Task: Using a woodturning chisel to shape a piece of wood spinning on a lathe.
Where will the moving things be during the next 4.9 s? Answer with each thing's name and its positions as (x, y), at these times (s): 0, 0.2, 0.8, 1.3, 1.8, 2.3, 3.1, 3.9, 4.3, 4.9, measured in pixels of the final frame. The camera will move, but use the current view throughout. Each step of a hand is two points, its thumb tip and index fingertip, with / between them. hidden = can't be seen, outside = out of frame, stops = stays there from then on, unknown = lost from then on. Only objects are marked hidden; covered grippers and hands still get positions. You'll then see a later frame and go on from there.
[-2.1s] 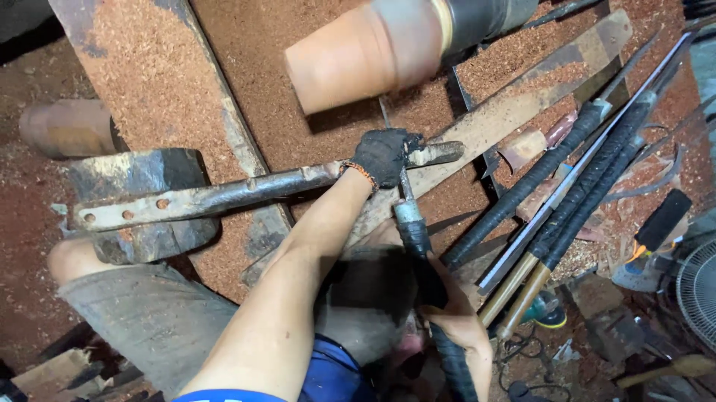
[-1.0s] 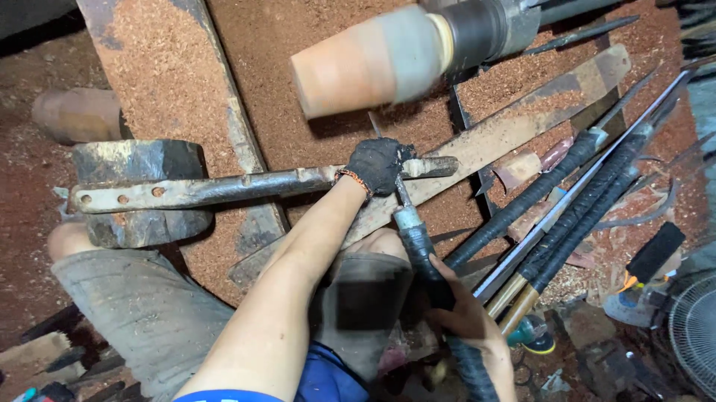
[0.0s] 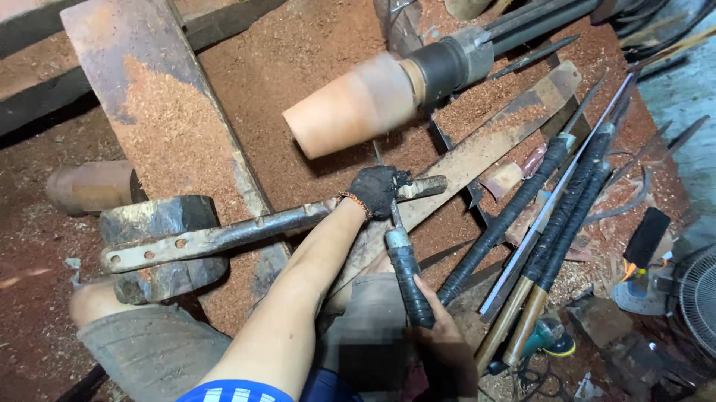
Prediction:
woodturning chisel with black wrapped handle: (404, 264) (403, 263) (417, 258) (413, 257) (408, 263) (433, 305) (420, 289) (409, 288) (413, 282) (412, 283)
left hand: (385, 205)/(406, 181) (388, 203)/(406, 181) (385, 199)/(395, 186) (384, 199)/(398, 182) (400, 195)/(415, 176) (379, 147)/(356, 103) (389, 216)/(407, 189) (392, 214)/(407, 187) (388, 219)/(399, 190) (386, 207)/(392, 197)
right hand: (404, 331)/(415, 279) (406, 334)/(413, 280) (441, 327)/(432, 269) (435, 329)/(430, 273) (409, 328)/(421, 276) (443, 377)/(450, 317) (430, 373)/(431, 301) (418, 371)/(421, 299) (433, 365)/(431, 298) (438, 363)/(434, 303)

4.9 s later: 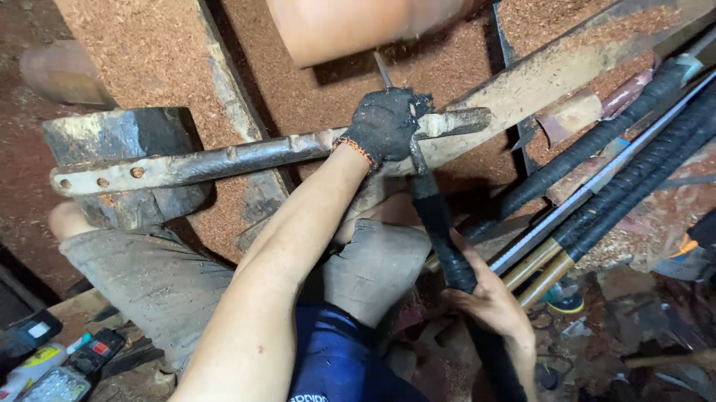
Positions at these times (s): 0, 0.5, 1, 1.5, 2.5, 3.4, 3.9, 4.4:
woodturning chisel with black wrapped handle: (434, 214) (424, 216) (423, 216) (426, 205) (422, 194) (436, 202) (433, 203) (448, 201)
left hand: (419, 121)/(429, 109) (428, 126)/(440, 114) (435, 132)/(444, 114) (401, 121)/(418, 104) (415, 109)/(435, 97) (423, 109)/(455, 86) (426, 111)/(453, 89) (422, 115)/(449, 88)
right hand: (446, 296)/(455, 238) (420, 298)/(438, 243) (414, 294)/(433, 243) (436, 283)/(445, 224) (423, 271)/(434, 219) (429, 279)/(451, 211) (422, 285)/(443, 227) (449, 278)/(461, 218)

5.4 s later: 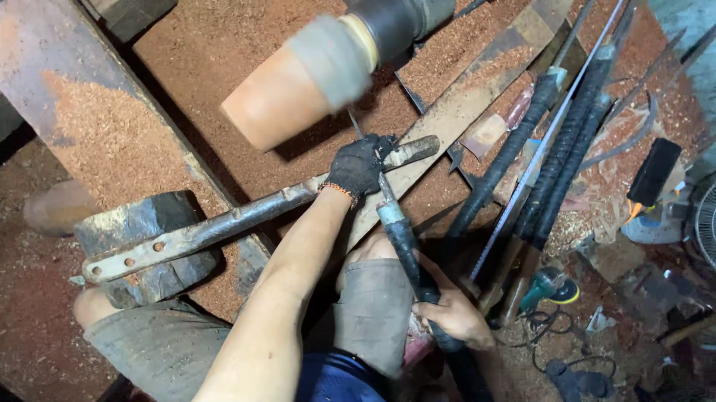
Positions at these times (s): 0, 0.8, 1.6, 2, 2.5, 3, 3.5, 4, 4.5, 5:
woodturning chisel with black wrapped handle: (402, 239) (418, 233) (417, 232) (407, 238) (392, 241) (390, 239) (410, 234) (418, 231) (404, 238) (394, 242)
left hand: (377, 170)/(393, 141) (376, 167)/(387, 146) (375, 168)/(386, 143) (376, 165)/(390, 143) (375, 168)/(388, 142) (371, 172)/(385, 139) (369, 168)/(379, 148) (373, 167)/(380, 152) (370, 166)/(384, 147) (376, 161)/(385, 148)
right hand: (416, 310)/(417, 255) (443, 303)/(434, 246) (446, 301)/(436, 245) (427, 311)/(422, 254) (406, 315)/(411, 262) (402, 319)/(402, 269) (434, 303)/(427, 248) (444, 299)/(437, 246) (422, 310)/(421, 256) (409, 318)/(405, 270)

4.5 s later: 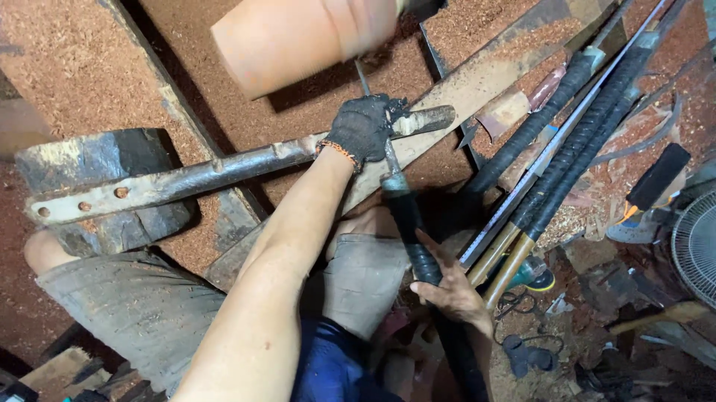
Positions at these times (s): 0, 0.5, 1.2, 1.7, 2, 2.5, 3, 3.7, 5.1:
woodturning chisel with black wrapped handle: (406, 214) (394, 218) (412, 211) (409, 213) (400, 214) (400, 213) (413, 201) (405, 200) (536, 354)
left hand: (382, 131)/(401, 111) (390, 126)/(402, 112) (374, 135)/(393, 109) (375, 135)/(396, 114) (377, 135)/(401, 111) (378, 133)/(400, 111) (373, 128)/(386, 110) (377, 128)/(392, 105) (299, 146)/(258, 95)
right hand: (412, 291)/(420, 236) (397, 296)/(400, 248) (428, 284)/(428, 230) (419, 287)/(424, 234) (406, 289)/(412, 238) (405, 285)/(413, 233) (430, 274)/(430, 218) (417, 272)/(415, 223) (528, 394)/(532, 335)

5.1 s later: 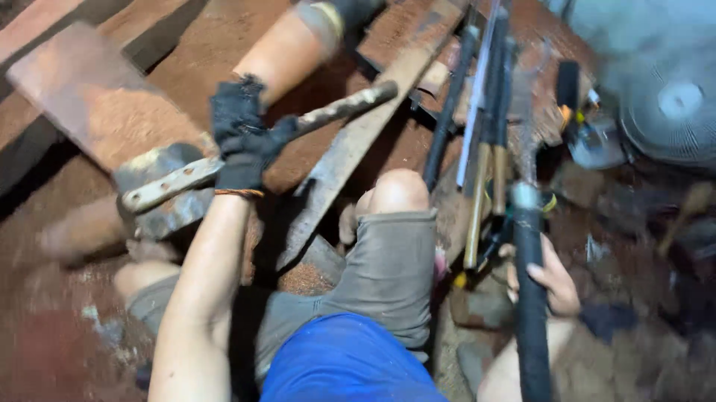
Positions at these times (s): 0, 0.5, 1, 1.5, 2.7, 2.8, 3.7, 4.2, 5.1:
woodturning chisel with black wrapped handle: (528, 237) (493, 209) (467, 156) (428, 139) (390, 150) (391, 148) (400, 140) (390, 149) (394, 139)
left hand: (293, 121)/(259, 84) (300, 59)/outside (313, 54)/(269, 3) (300, 125)/(261, 98) (351, 93)/(356, 85) (350, 93)/(355, 85) (346, 95)/(347, 91) (349, 98)/(351, 93) (343, 96)/(344, 95)
right hand: (533, 267)/(521, 229) (497, 233)/(496, 201) (487, 182)/(478, 155) (447, 173)/(432, 127) (409, 182)/(396, 137) (405, 178)/(399, 132) (428, 174)/(411, 135) (406, 180)/(399, 140) (416, 170)/(401, 132)

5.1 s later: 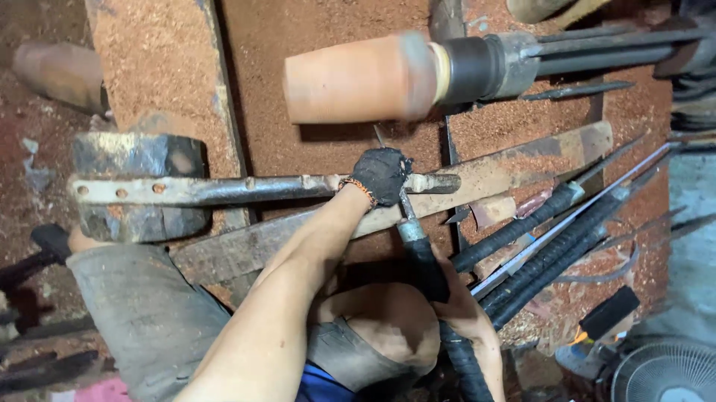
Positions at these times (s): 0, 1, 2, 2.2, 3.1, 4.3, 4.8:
woodturning chisel with black wrapped handle: (421, 255) (406, 258) (411, 254) (408, 255) (428, 295) (441, 278) (430, 280)
left hand: (400, 178)/(402, 174) (405, 176)/(407, 172) (407, 173)/(403, 171) (413, 168)/(403, 171) (400, 106)/(401, 53) (417, 197)/(447, 179) (445, 197)/(440, 188)
right hand: (422, 304)/(432, 251) (401, 314)/(418, 254) (401, 303)/(418, 251) (401, 303)/(417, 251) (425, 360)/(438, 302) (438, 326)/(457, 267) (423, 335)/(440, 275)

